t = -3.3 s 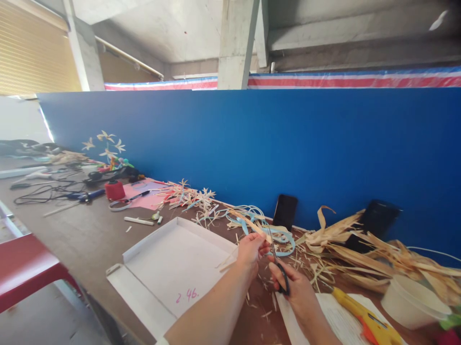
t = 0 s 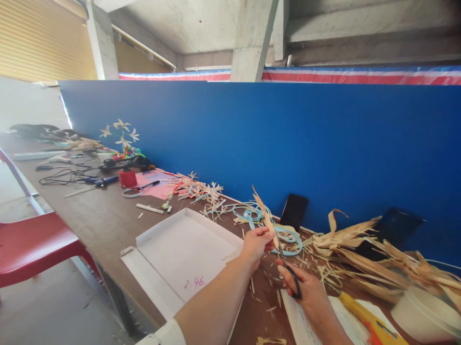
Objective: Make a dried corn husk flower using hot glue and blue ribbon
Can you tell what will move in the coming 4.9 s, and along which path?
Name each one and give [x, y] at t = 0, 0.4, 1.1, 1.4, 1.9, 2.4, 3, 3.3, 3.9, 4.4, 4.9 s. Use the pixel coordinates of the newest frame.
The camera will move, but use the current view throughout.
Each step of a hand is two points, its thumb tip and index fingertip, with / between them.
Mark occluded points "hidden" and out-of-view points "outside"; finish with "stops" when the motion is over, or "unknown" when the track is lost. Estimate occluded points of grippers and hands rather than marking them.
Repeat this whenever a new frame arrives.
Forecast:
black-handled scissors: [287, 266] [285, 268] [289, 268] [288, 268] [289, 268] [288, 269] [290, 270] [293, 271] [294, 272] [297, 275] [297, 274]
trimmed corn husk strip: [268, 221] [268, 222] [275, 225] [275, 224] [279, 226] [279, 226] [279, 225] [281, 229] [283, 231] [285, 235] [285, 236]
left hand: [277, 232]/[276, 231] [277, 232]/[277, 232] [285, 242]/[281, 238] [284, 240]/[280, 238] [287, 246]/[284, 243] [288, 245]/[283, 242] [284, 246]/[278, 245] [285, 250]/[279, 250] [285, 253]/[279, 251] [287, 256]/[282, 254] [286, 256]/[282, 254]
right hand: [280, 268]/[275, 261] [278, 268]/[274, 262] [282, 266]/[278, 261] [280, 266]/[276, 261] [280, 267]/[277, 259] [280, 266]/[276, 260] [283, 267]/[278, 259] [284, 268]/[279, 261] [285, 269]/[285, 282] [287, 268]/[288, 268] [286, 269]/[290, 279]

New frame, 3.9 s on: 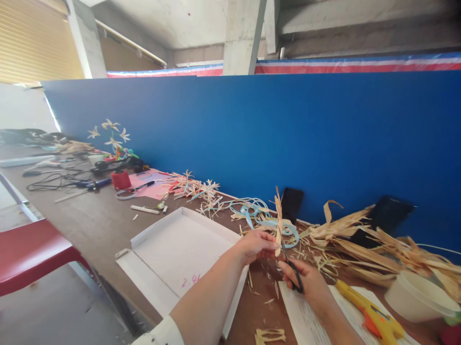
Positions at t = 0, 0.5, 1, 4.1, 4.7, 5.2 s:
trimmed corn husk strip: [279, 224] [281, 227] [281, 228] [288, 230] stops
right hand: [281, 261]/[282, 273] [284, 259]/[285, 259] [283, 261]/[287, 270] [286, 262]/[286, 250] [286, 259]/[290, 265] [287, 260]/[292, 266]

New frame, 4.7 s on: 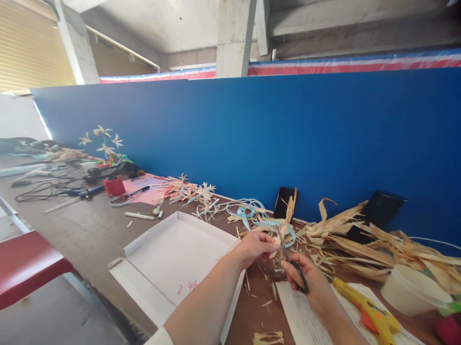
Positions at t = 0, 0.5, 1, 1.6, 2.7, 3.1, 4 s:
trimmed corn husk strip: [284, 229] [282, 230] [283, 229] [280, 226] [274, 234] [274, 238] [263, 246]
left hand: [281, 246]/[275, 248] [281, 246]/[275, 248] [281, 247]/[275, 244] [278, 251]/[273, 248] [275, 238]/[271, 243] [276, 240]/[272, 243] [267, 246]/[262, 247]

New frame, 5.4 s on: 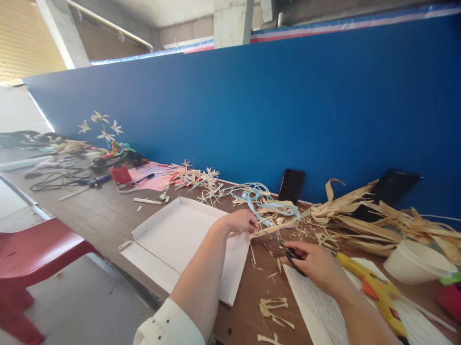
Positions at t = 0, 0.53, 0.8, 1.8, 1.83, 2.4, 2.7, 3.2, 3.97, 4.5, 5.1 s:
black-handled scissors: [290, 254] [290, 259] [289, 259] [288, 258] [288, 259] [290, 257] [289, 257] [294, 261] [311, 233] [291, 240] [287, 240]
trimmed corn husk strip: [261, 232] [258, 234] [257, 233] [256, 232] [256, 232] [258, 232] [258, 234] [259, 237] [285, 223] [277, 213] [274, 212]
left hand: [253, 232]/[257, 233] [251, 232]/[255, 234] [251, 233]/[254, 234] [251, 234]/[252, 233] [251, 234]/[253, 233] [255, 233]/[254, 231] [258, 236]/[254, 234] [258, 239]/[255, 238] [288, 222]/[283, 224] [277, 209]/[274, 213] [277, 210]/[274, 215]
right hand: [285, 257]/[284, 247] [284, 261]/[283, 251] [283, 261]/[280, 252] [281, 261]/[282, 264] [281, 261]/[282, 264] [281, 259]/[280, 257] [280, 261]/[280, 257] [285, 263]/[284, 262] [297, 232]/[301, 224] [285, 236]/[281, 233] [280, 239]/[278, 236]

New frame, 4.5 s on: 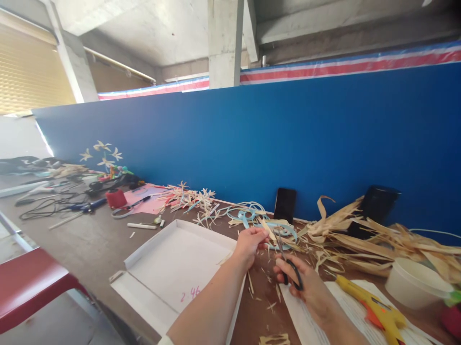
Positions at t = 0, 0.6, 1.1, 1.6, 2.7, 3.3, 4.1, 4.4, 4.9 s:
left hand: [270, 230]/[269, 234] [271, 232]/[269, 236] [272, 232]/[269, 236] [272, 232]/[269, 237] [270, 231]/[268, 237] [270, 232]/[269, 238] [277, 237]/[272, 242] stops

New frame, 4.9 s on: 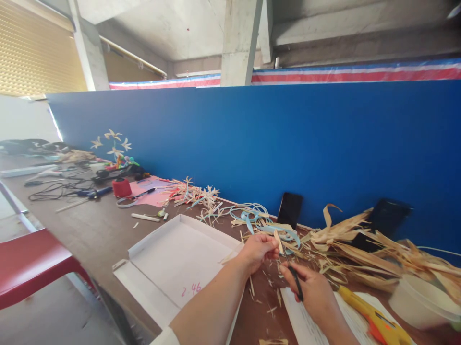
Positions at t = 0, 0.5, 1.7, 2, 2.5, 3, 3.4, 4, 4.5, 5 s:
black-handled scissors: [292, 271] [293, 269] [313, 265] [315, 264] [318, 262] [314, 264] [312, 265] stops
trimmed corn husk strip: [278, 241] [283, 248] [296, 271] [297, 270] [295, 268] [294, 271] [292, 269] [295, 266] [292, 256] [290, 252]
left hand: [282, 241]/[277, 246] [286, 248]/[281, 253] [297, 273]/[292, 273] [299, 271]/[294, 271] [300, 271]/[293, 272] [300, 274]/[293, 274] [293, 272]/[291, 272] [294, 269]/[290, 268] [294, 257]/[287, 259] [292, 249]/[286, 254]
right hand: [282, 267]/[279, 266] [283, 265]/[279, 265] [299, 266]/[302, 253] [300, 264]/[305, 252] [306, 259]/[306, 253] [299, 264]/[302, 253] [298, 265]/[302, 254] [299, 264]/[304, 254] [298, 264]/[303, 254] [298, 259]/[300, 252]

